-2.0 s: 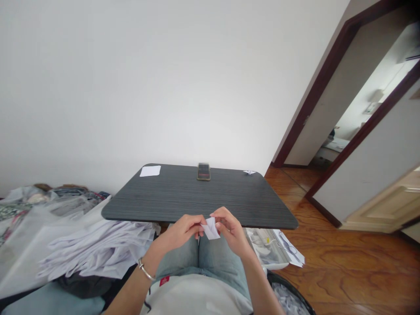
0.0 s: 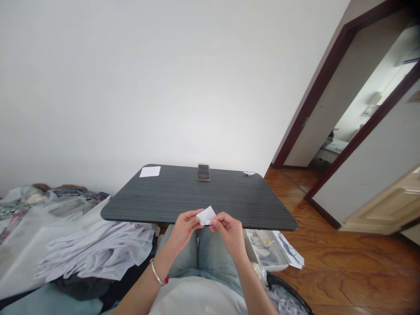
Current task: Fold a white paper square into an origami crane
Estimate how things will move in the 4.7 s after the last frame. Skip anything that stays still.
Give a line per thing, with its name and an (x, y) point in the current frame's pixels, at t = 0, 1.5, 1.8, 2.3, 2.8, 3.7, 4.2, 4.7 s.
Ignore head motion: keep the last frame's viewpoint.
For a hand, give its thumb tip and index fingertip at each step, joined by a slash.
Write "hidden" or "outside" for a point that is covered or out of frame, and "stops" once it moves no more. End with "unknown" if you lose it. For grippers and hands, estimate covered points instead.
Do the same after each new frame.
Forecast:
right hand: (212, 220)/(212, 225) (209, 219)/(213, 221) (210, 219)/(215, 216) stops

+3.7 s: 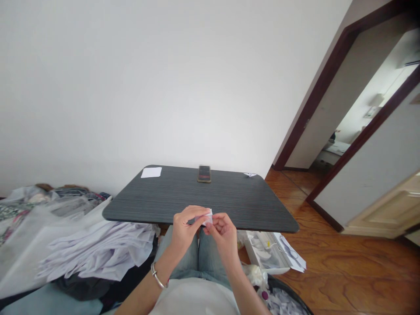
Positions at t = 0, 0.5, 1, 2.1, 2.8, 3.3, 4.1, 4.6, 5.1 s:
left hand: (207, 216)/(210, 214) (206, 221)/(210, 214) (198, 217)/(207, 208) (203, 221)/(211, 215) (202, 221)/(211, 214) (198, 217)/(206, 208) (201, 218)/(205, 204) (208, 219)/(206, 203) (206, 220)/(207, 206)
right hand: (207, 222)/(212, 220) (210, 221)/(216, 222) (218, 218)/(215, 219) (221, 223)/(215, 224) (221, 223)/(214, 224) (217, 225)/(215, 225) (211, 221)/(210, 230) (213, 221)/(213, 216) (216, 220)/(212, 220)

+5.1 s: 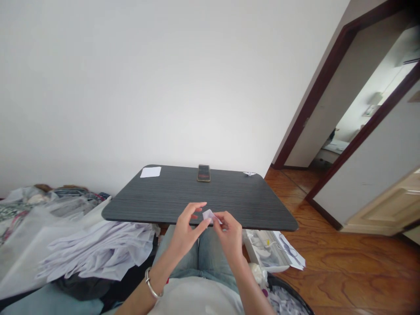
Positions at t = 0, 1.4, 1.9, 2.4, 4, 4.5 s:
left hand: (206, 218)/(207, 205) (197, 217)/(208, 217) (204, 214)/(204, 203) (204, 214)/(207, 200) (201, 211)/(205, 202) (203, 214)/(205, 205)

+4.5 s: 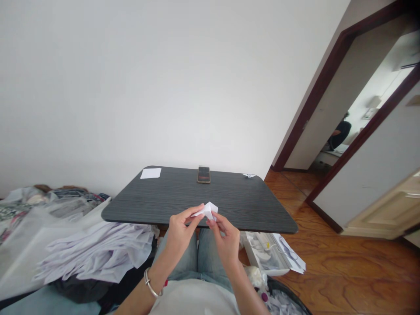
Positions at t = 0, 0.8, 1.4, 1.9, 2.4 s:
left hand: (203, 216)/(205, 207) (206, 218)/(209, 212) (210, 222)/(212, 212) (204, 224)/(214, 213) (205, 223)/(209, 221)

